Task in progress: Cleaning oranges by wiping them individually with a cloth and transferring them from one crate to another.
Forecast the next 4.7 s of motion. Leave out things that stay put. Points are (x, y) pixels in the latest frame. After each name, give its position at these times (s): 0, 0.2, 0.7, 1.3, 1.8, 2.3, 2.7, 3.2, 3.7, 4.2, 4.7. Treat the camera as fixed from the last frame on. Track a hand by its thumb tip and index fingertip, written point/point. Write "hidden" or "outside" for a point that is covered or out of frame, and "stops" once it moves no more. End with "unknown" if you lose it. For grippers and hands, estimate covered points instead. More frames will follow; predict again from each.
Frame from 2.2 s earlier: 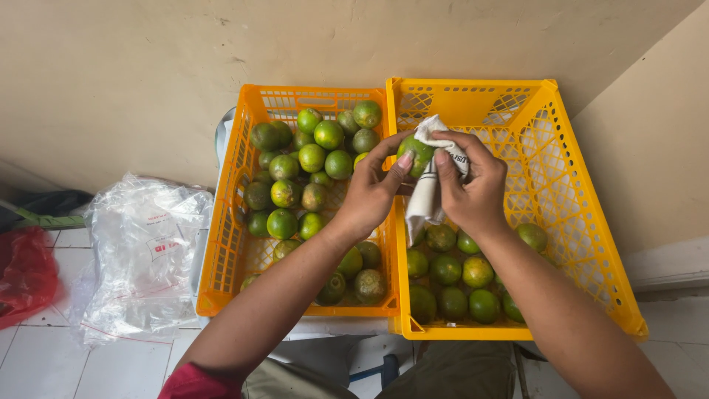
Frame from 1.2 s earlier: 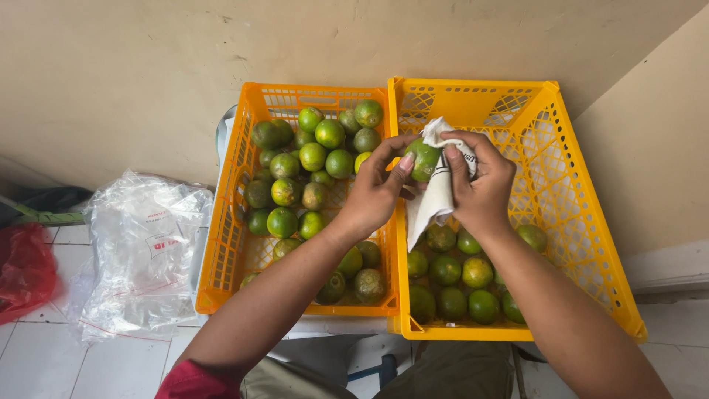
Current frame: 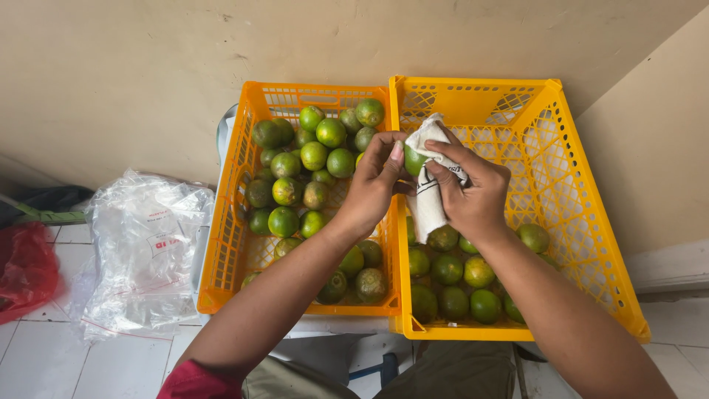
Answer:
white printed cloth: (433, 175) (426, 172) (434, 176) (459, 153) (454, 159) (433, 167) (419, 170) (427, 175) (438, 176) (444, 178) (437, 178)
green orange: (414, 158) (411, 153) (413, 151) (410, 143) (423, 156) (418, 154) (403, 142) (415, 155) stops
left hand: (397, 147)/(409, 138) (410, 152)/(410, 137) (407, 149)/(407, 128) (401, 143)/(398, 121) (417, 155)/(415, 134) (418, 158)/(422, 133) (399, 145)/(400, 129) (395, 148)/(413, 134) (413, 153)/(418, 142) stops
right hand: (434, 163)/(430, 149) (416, 169)/(424, 140) (428, 161)/(427, 120) (480, 153)/(476, 143) (488, 119)/(487, 167) (436, 153)/(441, 134) (425, 161)/(414, 125) (424, 165)/(422, 124) (435, 155)/(427, 133) (443, 154)/(437, 137) (437, 156)/(433, 142)

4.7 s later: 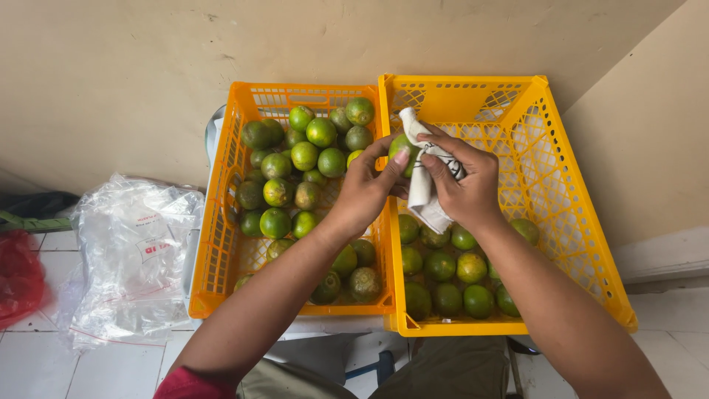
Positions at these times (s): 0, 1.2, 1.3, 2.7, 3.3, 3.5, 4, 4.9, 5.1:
green orange: (404, 154) (397, 153) (398, 152) (406, 155) (408, 154) (405, 153) (402, 150) (403, 155) (389, 149)
left hand: (401, 152)/(404, 139) (401, 149)/(400, 138) (399, 149)/(400, 140) (403, 156)/(406, 132) (398, 152)/(403, 130) (388, 151)/(399, 135) (382, 149)/(396, 133) (396, 154)/(402, 138) (383, 147)/(386, 136)
right hand: (424, 155)/(419, 141) (410, 167)/(412, 147) (418, 160)/(417, 146) (422, 162)/(421, 147) (426, 156)/(425, 139) (405, 172)/(413, 135) (410, 170)/(416, 135) (424, 154)/(415, 136) (407, 169)/(399, 149)

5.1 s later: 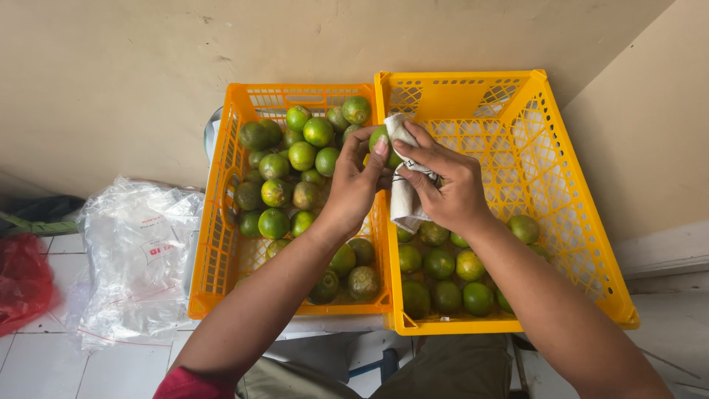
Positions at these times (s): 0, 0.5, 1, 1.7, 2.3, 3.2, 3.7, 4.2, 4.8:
white printed cloth: (405, 177) (400, 178) (402, 182) (425, 181) (408, 174) (417, 180) (423, 180) (409, 175) (412, 178)
green orange: (384, 145) (378, 143) (377, 143) (409, 156) (392, 144) (401, 150) (403, 153) (390, 147) (392, 148)
left hand: (378, 143)/(382, 132) (379, 140)/(373, 133) (374, 141)/(373, 136) (412, 164)/(405, 134) (389, 148)/(390, 127) (390, 153)/(389, 127) (394, 156)/(398, 132) (377, 148)/(386, 126) (369, 148)/(385, 131)
right hand: (401, 165)/(393, 145) (393, 173)/(387, 146) (397, 171)/(389, 141) (432, 149)/(416, 128) (407, 160)/(400, 133) (423, 154)/(410, 127) (430, 147)/(412, 126) (406, 162)/(401, 132) (402, 166)/(402, 130)

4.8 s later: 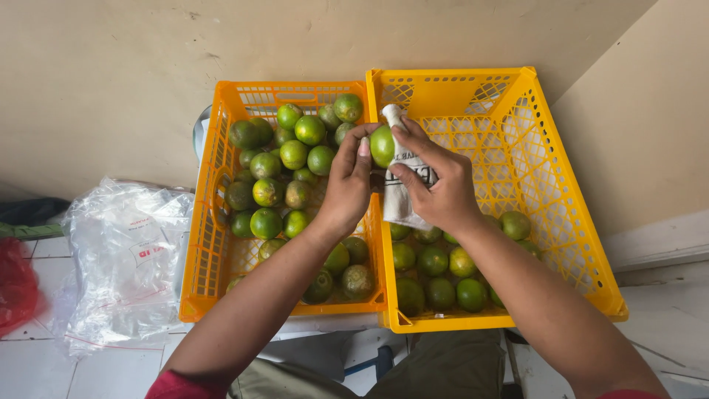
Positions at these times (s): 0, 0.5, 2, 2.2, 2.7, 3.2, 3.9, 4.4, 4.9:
white printed cloth: (403, 175) (404, 174) (418, 167) (423, 168) (357, 169) (365, 133) (372, 118) (372, 118) (370, 129)
green orange: (383, 145) (385, 146) (381, 138) (376, 134) (293, 103) (325, 116) (383, 142) (406, 162) (406, 194)
left hand: (360, 146)/(376, 128) (360, 140)/(377, 129) (379, 137)/(369, 116) (377, 136)/(365, 114) (293, 104)/(274, 94) (326, 113)/(308, 103) (370, 133)/(373, 127) (369, 146)/(364, 123) (358, 170)/(363, 162)
right hand: (393, 163)/(392, 127) (400, 161)/(393, 132) (415, 170)/(401, 123) (429, 156)/(414, 125) (367, 205)/(340, 159) (399, 169)/(368, 162) (401, 149)/(400, 111) (403, 169)/(403, 144) (403, 208)/(397, 166)

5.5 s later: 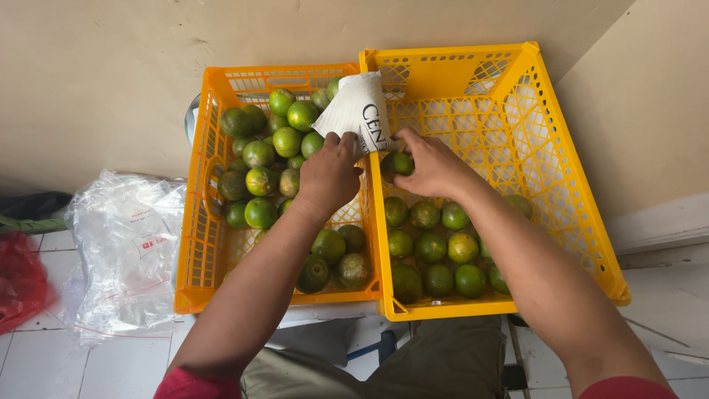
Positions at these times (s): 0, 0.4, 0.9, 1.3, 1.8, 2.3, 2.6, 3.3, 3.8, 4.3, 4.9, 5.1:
white printed cloth: (358, 114) (361, 117) (364, 117) (364, 116) (361, 115) (370, 119) (386, 106) (393, 139) (377, 127) (382, 124) (386, 124) (407, 151)
green orange: (399, 165) (392, 181) (393, 181) (393, 179) (393, 179) (393, 179) (393, 179) hidden hidden hidden hidden hidden
yellow-green orange: (287, 141) (287, 141) (287, 141) (287, 141) (287, 141) (285, 136) (282, 137) (379, 133) (364, 116) (369, 119) (370, 122) (395, 137)
left hand: (356, 172)/(349, 140) (361, 170)/(350, 130) (363, 172)/(354, 130) (364, 171)/(354, 129) (362, 172)/(352, 131) (309, 164)/(292, 122) (292, 155)/(280, 128) (354, 111)/(379, 130) (364, 123)/(373, 98) (370, 130)/(369, 105) (370, 130)/(376, 106) (401, 149)/(403, 121)
right hand: (392, 179)/(398, 139) (386, 186)/(399, 170) (395, 181)/(404, 167) (415, 175)/(413, 165) (410, 153)/(397, 103) (416, 133)/(402, 126) (421, 115)/(422, 104) (424, 129)/(387, 113) (392, 137)/(385, 93) (388, 137)/(380, 104) (390, 134)/(381, 101) (431, 117)/(400, 109)

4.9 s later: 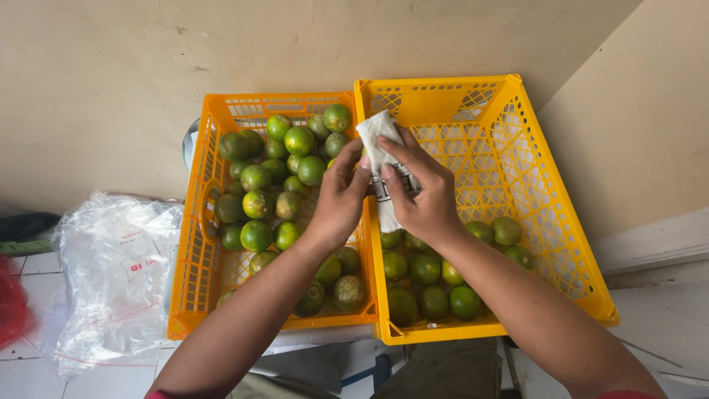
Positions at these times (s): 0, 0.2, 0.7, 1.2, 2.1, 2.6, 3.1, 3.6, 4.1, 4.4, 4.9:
white printed cloth: (385, 166) (404, 187) (399, 187) (393, 187) (396, 186) (392, 178) (390, 177) (388, 178) (389, 180) stops
yellow-green orange: (367, 156) (391, 172) (387, 162) (380, 156) (382, 158) (372, 154) (370, 156) (368, 157) (374, 164) stops
left hand: (366, 160)/(371, 138) (396, 179)/(397, 152) (389, 175)/(387, 144) (373, 162)/(374, 137) (377, 166)/(380, 137) (351, 153)/(359, 139) (353, 146)/(363, 135) (354, 152)/(361, 139) (358, 151)/(369, 146) (359, 154)/(362, 142) (364, 152)/(369, 142)
right hand: (386, 167)/(378, 137) (424, 151)/(395, 142) (411, 156)/(395, 136) (397, 164)/(389, 137) (399, 164)/(391, 136) (381, 173)/(382, 141) (384, 175)/(382, 145) (380, 175)/(376, 149) (382, 177)/(381, 148) stops

